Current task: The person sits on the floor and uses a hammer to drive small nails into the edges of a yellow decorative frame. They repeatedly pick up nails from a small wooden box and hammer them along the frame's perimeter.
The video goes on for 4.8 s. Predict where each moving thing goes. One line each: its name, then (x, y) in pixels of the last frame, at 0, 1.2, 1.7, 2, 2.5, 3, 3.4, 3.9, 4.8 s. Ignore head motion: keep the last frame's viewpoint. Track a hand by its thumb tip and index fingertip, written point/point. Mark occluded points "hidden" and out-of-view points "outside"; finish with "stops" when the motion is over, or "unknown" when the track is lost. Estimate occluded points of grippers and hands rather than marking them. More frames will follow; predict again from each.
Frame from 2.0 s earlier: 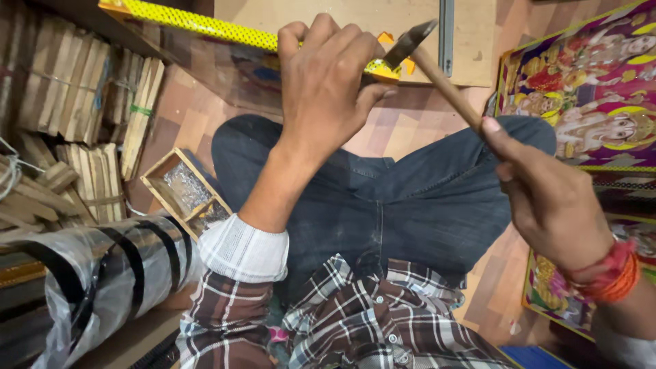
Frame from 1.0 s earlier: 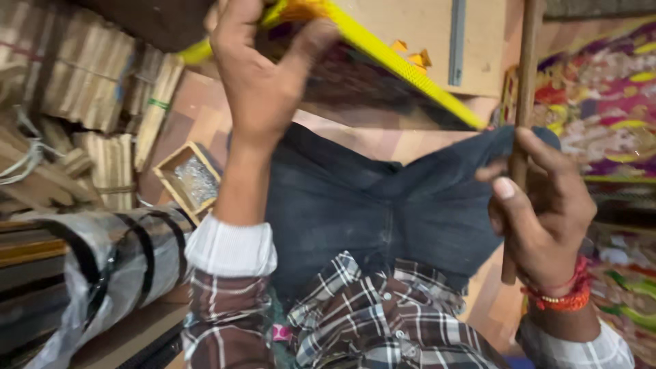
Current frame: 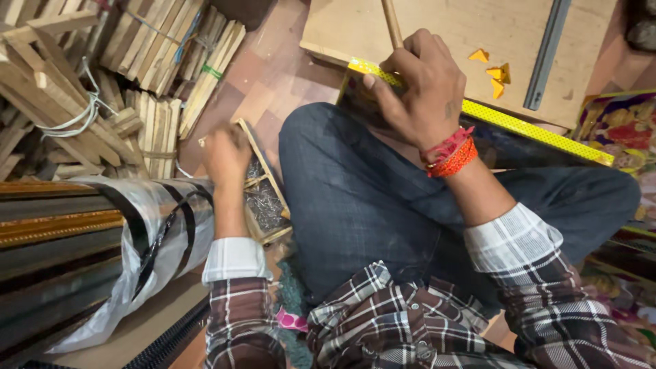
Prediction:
small hammer with wooden handle: (396, 39) (392, 48) (385, 46) (400, 70) (418, 132) (441, 131) (435, 122) (450, 110) (434, 128)
left hand: (241, 131)/(236, 130) (277, 119)/(275, 107) (354, 85)/(352, 78) (353, 83)/(352, 75) (358, 78)/(355, 71) (356, 78)/(331, 36) (365, 84)/(351, 59) (362, 85)/(340, 62) (360, 86)/(338, 64)
right hand: (368, 80)/(394, 77) (366, 88)/(389, 85) (365, 88)/(384, 80) (432, 145)/(437, 98) (481, 211)/(464, 174) (491, 196)/(486, 171) (490, 202)/(476, 167) (500, 184)/(494, 159) (481, 201)/(475, 168)

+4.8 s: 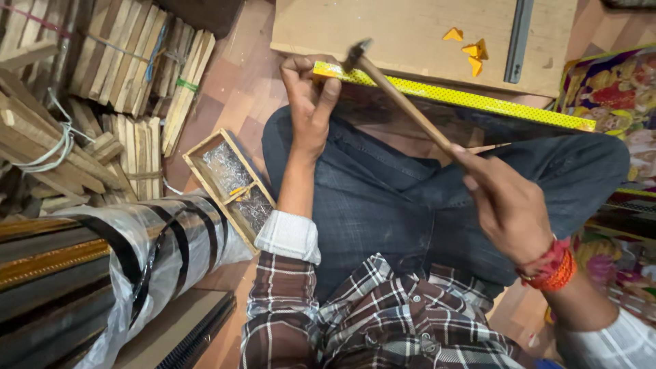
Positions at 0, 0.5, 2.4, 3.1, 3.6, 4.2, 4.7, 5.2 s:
small hammer with wooden handle: (415, 115) (434, 252) stops
yellow-edged picture frame: (449, 117) (436, 122) outside hidden hidden hidden hidden hidden
yellow-edged picture frame: hidden hidden hidden outside outside outside (337, 75) (335, 72)
orange corner piece: hidden hidden hidden hidden hidden (472, 25) (496, 28) (458, 65)
right hand: (471, 183)/(460, 151) (513, 226)/(527, 209) outside (638, 204)/outside (580, 141)/(598, 122) (463, 35)/(473, 5) (499, 31)/(496, 14) (469, 71)/(469, 55)

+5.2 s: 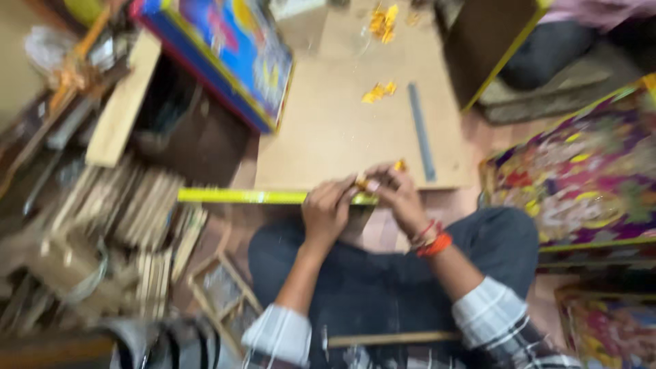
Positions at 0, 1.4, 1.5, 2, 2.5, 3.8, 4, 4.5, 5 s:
small hammer with wooden handle: (392, 338) (392, 338) (392, 338) (392, 338) (392, 338) (392, 338) (392, 338) (413, 331) (410, 250)
yellow-edged picture frame: (277, 203) (266, 207) (265, 208) (275, 206) (272, 205) (268, 197) (272, 196) (275, 190) (271, 197)
orange corner piece: (361, 184) (352, 196) (352, 196) (369, 202) (365, 199) (360, 195) (363, 195) (365, 189) (365, 190)
left hand: (352, 190)/(354, 176) (343, 200)/(349, 190) (343, 200)/(348, 187) (267, 210)/(264, 201) (227, 288)/(228, 282) (357, 196)/(352, 192) (359, 197)/(355, 193) (360, 191)/(358, 189) (359, 193)/(357, 187)
right hand: (368, 187)/(367, 177) (356, 199)/(360, 194) (360, 198)/(363, 193) (374, 208)/(378, 203) (367, 205)/(373, 201) (367, 202)/(364, 196) (376, 212)/(369, 197) (440, 334)/(420, 309) (428, 283)/(423, 257)

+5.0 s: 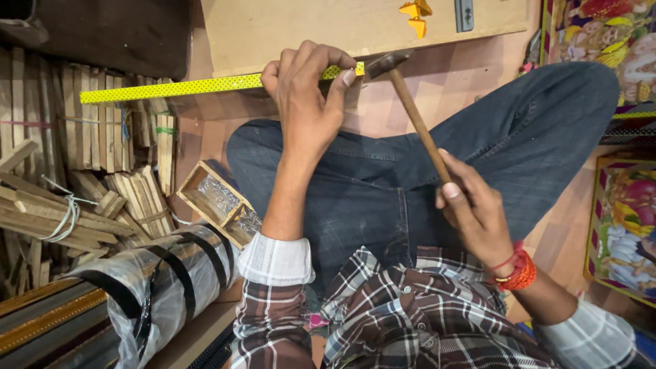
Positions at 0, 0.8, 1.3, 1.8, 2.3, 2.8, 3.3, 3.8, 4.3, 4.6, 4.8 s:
small hammer with wooden handle: (425, 138) (431, 130) (431, 113) (486, 113) (420, 108) (419, 108) (425, 108) (451, 102) outside (191, 16) (225, 21)
yellow-edged picture frame: (226, 97) (224, 97) (219, 103) (221, 105) (227, 107) (225, 111) (222, 111) (217, 104) (336, 105) (342, 111) (334, 116)
orange corner piece: (359, 70) (358, 70) (356, 74) (353, 74) (356, 73) (353, 73) (354, 75) (351, 79) (198, 82) (199, 94) (199, 102)
left hand: (351, 75)/(347, 67) (351, 76)/(345, 68) (350, 77)/(344, 69) (351, 84)/(339, 62) (351, 82)/(329, 50) (349, 83)/(329, 54) (358, 86)/(341, 64) (363, 86)/(342, 65) (217, 74)/(214, 57) (229, 85)/(227, 72) (214, 126)/(204, 121)
right hand: (446, 186)/(442, 153) (455, 182)/(454, 148) (480, 178)/(469, 140) (487, 171)/(485, 148) (470, 175)/(456, 144) (469, 173)/(455, 140) (461, 174)/(450, 138) (471, 179)/(474, 139) (314, 134)/(309, 105) (223, 121)/(234, 96) (225, 109)/(241, 95)

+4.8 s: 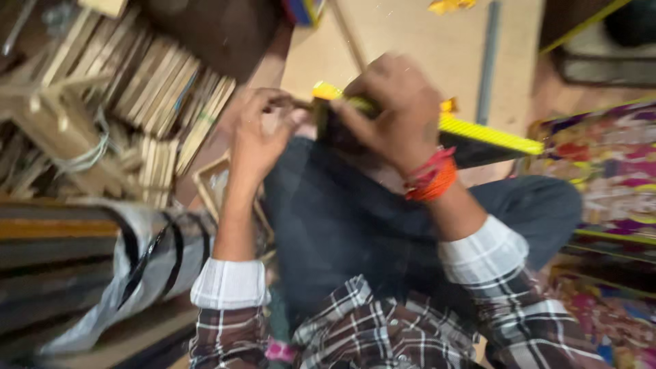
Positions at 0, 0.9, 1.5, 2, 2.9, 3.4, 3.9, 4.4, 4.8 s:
small hammer with wooden handle: (354, 51) (356, 53) (353, 69) (399, 146) (489, 154) (421, 134) (407, 150) (405, 256) (405, 256)
yellow-edged picture frame: (420, 138) (414, 133) (420, 139) (414, 140) (408, 145) (409, 147) (409, 147) (319, 105) (322, 91)
orange corner piece: (323, 92) (319, 88) (312, 99) (310, 103) (316, 103) (315, 107) (316, 105) (214, 59) (229, 45)
left hand: (286, 123)/(277, 117) (234, 151)/(229, 151) (325, 102)/(322, 96) (322, 103)/(321, 98) (329, 115)/(312, 91) (330, 119)/(304, 98) (329, 116)/(303, 98) (225, 61)/(198, 40) (357, 100)/(362, 72)
right hand: (338, 105)/(357, 99) (337, 98)/(356, 97) (354, 116)/(362, 88) (465, 205)/(439, 163) (475, 206)/(462, 175) (474, 208)/(455, 170) (458, 216)/(442, 179) (442, 229)/(439, 215) (442, 103)/(443, 95)

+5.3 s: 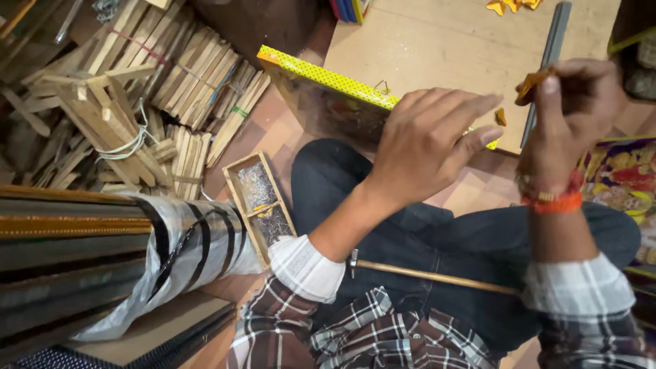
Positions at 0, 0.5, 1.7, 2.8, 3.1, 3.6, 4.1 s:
orange corner piece: (268, 56) (271, 68) (270, 70) (272, 48) (274, 48) (273, 48) (275, 54)
orange corner piece: (531, 85) (502, 129) (505, 140) (494, 130) (494, 131) (494, 131) (495, 138)
left hand: (492, 136)/(495, 98) (479, 133)/(495, 108) (446, 133)/(490, 106) (266, 183)/(262, 179) (264, 184)/(262, 179) (258, 173)/(255, 173) (410, 144)/(418, 140)
right hand: (541, 84)/(554, 85) (490, 129)/(512, 120) (493, 145)/(511, 141) (489, 139)/(498, 135) (486, 138)/(498, 140) (485, 137)/(498, 139) (481, 144)/(495, 146)

